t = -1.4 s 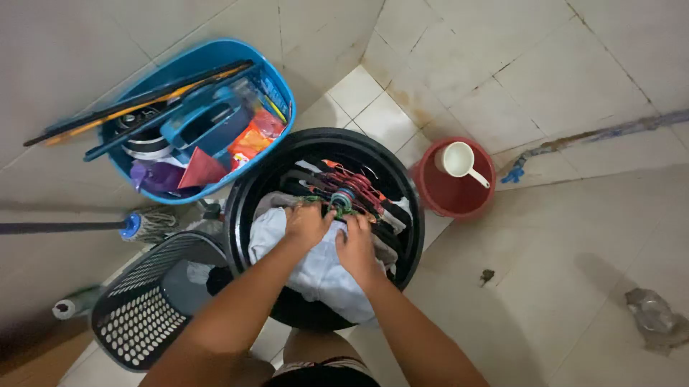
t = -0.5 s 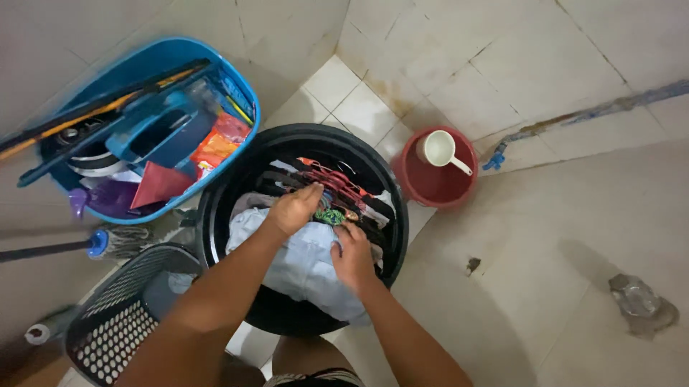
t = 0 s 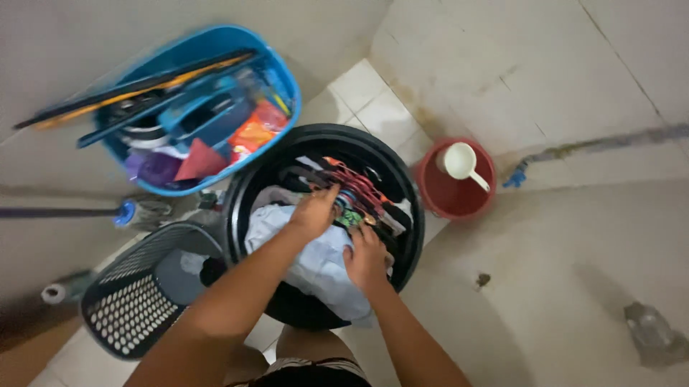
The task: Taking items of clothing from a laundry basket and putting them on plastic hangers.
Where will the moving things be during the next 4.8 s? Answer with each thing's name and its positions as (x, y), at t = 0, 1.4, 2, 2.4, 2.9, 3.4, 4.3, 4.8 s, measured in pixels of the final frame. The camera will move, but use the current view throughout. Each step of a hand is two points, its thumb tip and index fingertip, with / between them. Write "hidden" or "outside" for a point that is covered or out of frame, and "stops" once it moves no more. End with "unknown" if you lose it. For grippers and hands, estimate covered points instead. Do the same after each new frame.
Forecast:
dark floral shorts: (212, 272) (212, 272) (191, 231) (207, 269) (130, 301) (6, 384) outside outside
left hand: (332, 212)/(336, 187) (202, 299)/(203, 299) (224, 260)/(227, 258) (211, 278)/(215, 274) (120, 328)/(129, 322) (87, 336)/(8, 334) outside outside
right hand: (345, 248)/(352, 227) (221, 299)/(221, 288) (215, 276)/(210, 265) (220, 291)/(216, 268) (168, 321)/(149, 306) outside outside outside

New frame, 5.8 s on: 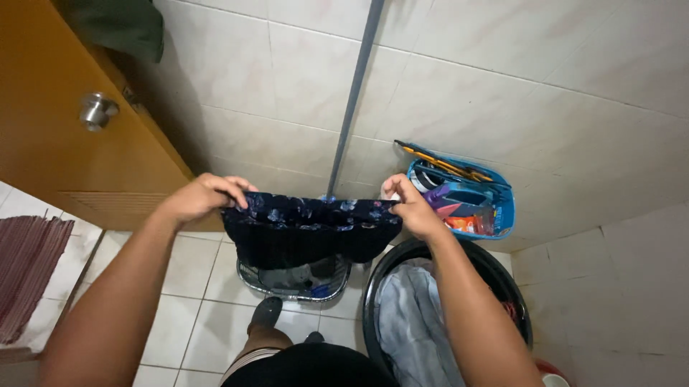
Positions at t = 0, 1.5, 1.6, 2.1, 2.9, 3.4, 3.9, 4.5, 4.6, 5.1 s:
dark floral shorts: (309, 229) (287, 203) (274, 197) (276, 155) (186, 181) (142, 191) (121, 177) (154, 194) (146, 196) (117, 171)
left hand: (230, 206)/(245, 204) (270, 210)/(246, 171) (279, 231)/(250, 175) (231, 175)/(228, 156) (178, 154)/(202, 151) (132, 170)/(168, 177) (107, 151)/(121, 138) (122, 195)/(91, 174) (122, 203)/(96, 173) (118, 243)/(121, 235)
right hand: (394, 213)/(388, 193) (296, 173)/(299, 161) (276, 167)/(279, 153) (325, 151)/(339, 140) (166, 215)/(211, 157) (160, 187)/(140, 172) (118, 212)/(125, 176) (190, 172)/(183, 179) (177, 174)/(170, 182) (119, 186)/(120, 180)

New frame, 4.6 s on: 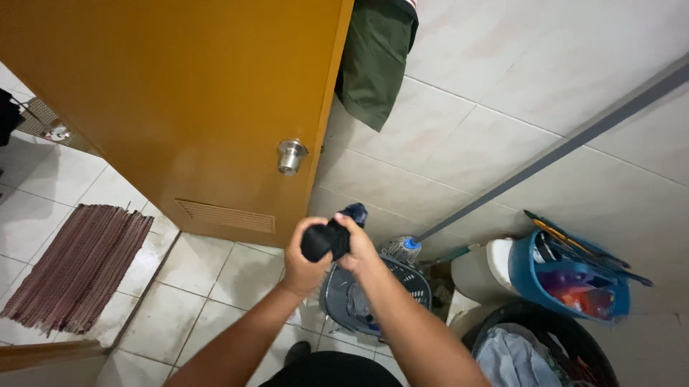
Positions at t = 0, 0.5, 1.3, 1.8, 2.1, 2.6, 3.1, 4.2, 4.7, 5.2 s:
dark floral shorts: (328, 236) (326, 216) (306, 217) (346, 210) (325, 237) (324, 242) (325, 219) (331, 222) (318, 251) (321, 253)
left hand: (326, 247)/(314, 218) (336, 291)/(342, 285) (350, 267)/(353, 261) (333, 271)/(353, 256) (289, 225)/(323, 224) (322, 264)/(332, 250) (331, 250)/(314, 227) (329, 253)/(307, 219) (308, 260)/(333, 251) (332, 262)/(332, 255)
right hand: (342, 213)/(331, 218) (316, 227)/(313, 220) (307, 224)/(304, 213) (345, 199)/(353, 197) (335, 208)/(338, 200) (346, 198)/(329, 194) (319, 197)/(328, 196) (339, 201)/(336, 201) (322, 219)/(320, 197) (323, 225)/(331, 204)

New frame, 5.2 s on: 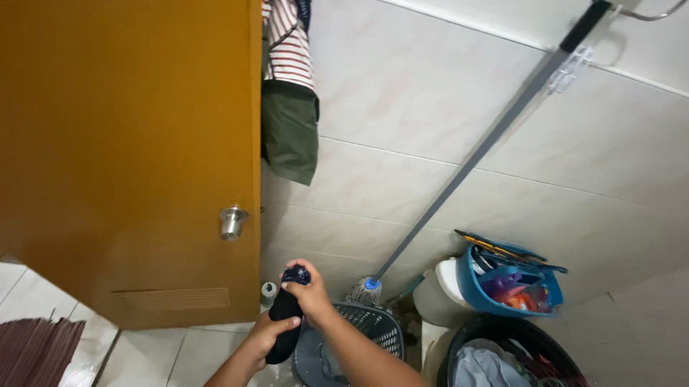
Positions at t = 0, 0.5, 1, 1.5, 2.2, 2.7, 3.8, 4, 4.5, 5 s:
dark floral shorts: (286, 315) (290, 307) (288, 298) (286, 295) (271, 288) (276, 289) (295, 321) (302, 324) (291, 310) (299, 311)
left hand: (298, 322)/(298, 315) (305, 318)/(297, 301) (298, 311)/(283, 291) (276, 312)/(304, 295) (295, 298)/(283, 286) (290, 299)/(266, 287) (257, 315)/(281, 320) (260, 310)/(293, 311) (260, 325)/(267, 324) (288, 306)/(283, 298)
right hand: (284, 286)/(289, 264) (285, 279)/(292, 265) (283, 263)/(290, 257) (278, 248)/(282, 243) (256, 260)/(266, 251) (274, 270)/(278, 258) (331, 295)/(321, 271) (331, 271)/(320, 278) (336, 260)/(304, 277) (298, 282)/(298, 267)

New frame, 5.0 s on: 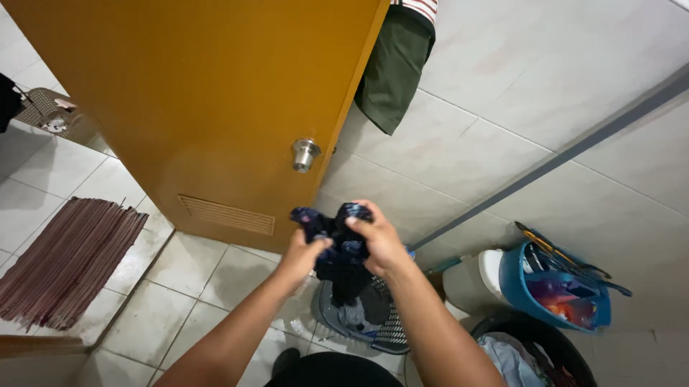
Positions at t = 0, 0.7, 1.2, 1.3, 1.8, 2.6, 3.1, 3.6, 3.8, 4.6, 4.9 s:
dark floral shorts: (339, 247) (357, 232) (365, 251) (372, 248) (421, 259) (455, 298) (476, 280) (486, 285) (484, 286) (468, 272) (452, 276)
blue plastic hanger: (566, 248) (566, 248) (566, 248) (566, 248) (566, 248) (566, 248) (567, 254) (556, 251) (570, 252) (533, 253) (468, 249)
left hand: (328, 241)/(323, 233) (309, 267)/(305, 257) (299, 205)/(300, 198) (311, 197)/(317, 198) (374, 213)/(366, 207) (455, 256)/(458, 247) (471, 263)/(473, 253) (480, 262)/(479, 251) (473, 262)/(472, 251) (459, 242)/(455, 231) (450, 244)/(444, 241)
right hand: (346, 219)/(348, 206) (406, 213)/(408, 196) (467, 230)/(471, 240) (475, 243)/(481, 255) (499, 285)/(505, 279) (498, 324)/(498, 317) (620, 278)/(617, 274) (607, 272)/(603, 271) (631, 262)/(627, 264) (614, 230)/(595, 234) (502, 238)/(511, 232)

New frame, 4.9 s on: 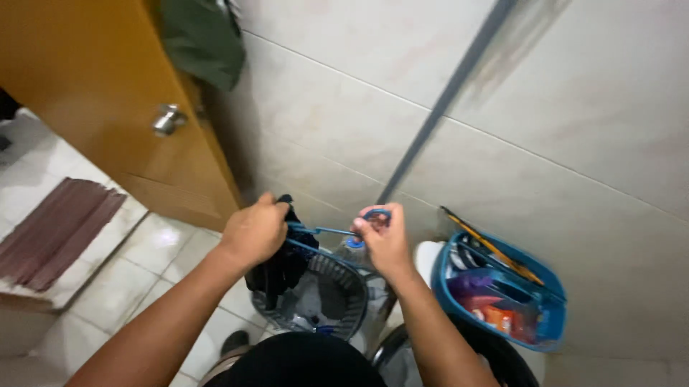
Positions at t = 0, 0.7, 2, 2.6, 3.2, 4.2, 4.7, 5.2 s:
dark floral shorts: (280, 258) (161, 247) (125, 227) (131, 242) (158, 222) (154, 229) (147, 222) (135, 230)
blue plastic hanger: (344, 234) (260, 202) (160, 171) (186, 190) (216, 175) (215, 177) (208, 188) (197, 185)
left hand: (279, 221)/(280, 219) (191, 208)/(176, 198) (74, 193)/(85, 185) (86, 192)/(92, 179) (105, 176)/(109, 170) (127, 183)/(119, 178) (110, 190)/(99, 182) (100, 188)/(89, 178)
right hand: (360, 219)/(375, 213) (262, 175)/(280, 177) (224, 204)/(228, 195) (205, 208)/(215, 208) (236, 210)/(247, 203) (226, 217)/(223, 203) (247, 220)/(245, 211) (223, 214)/(231, 212)

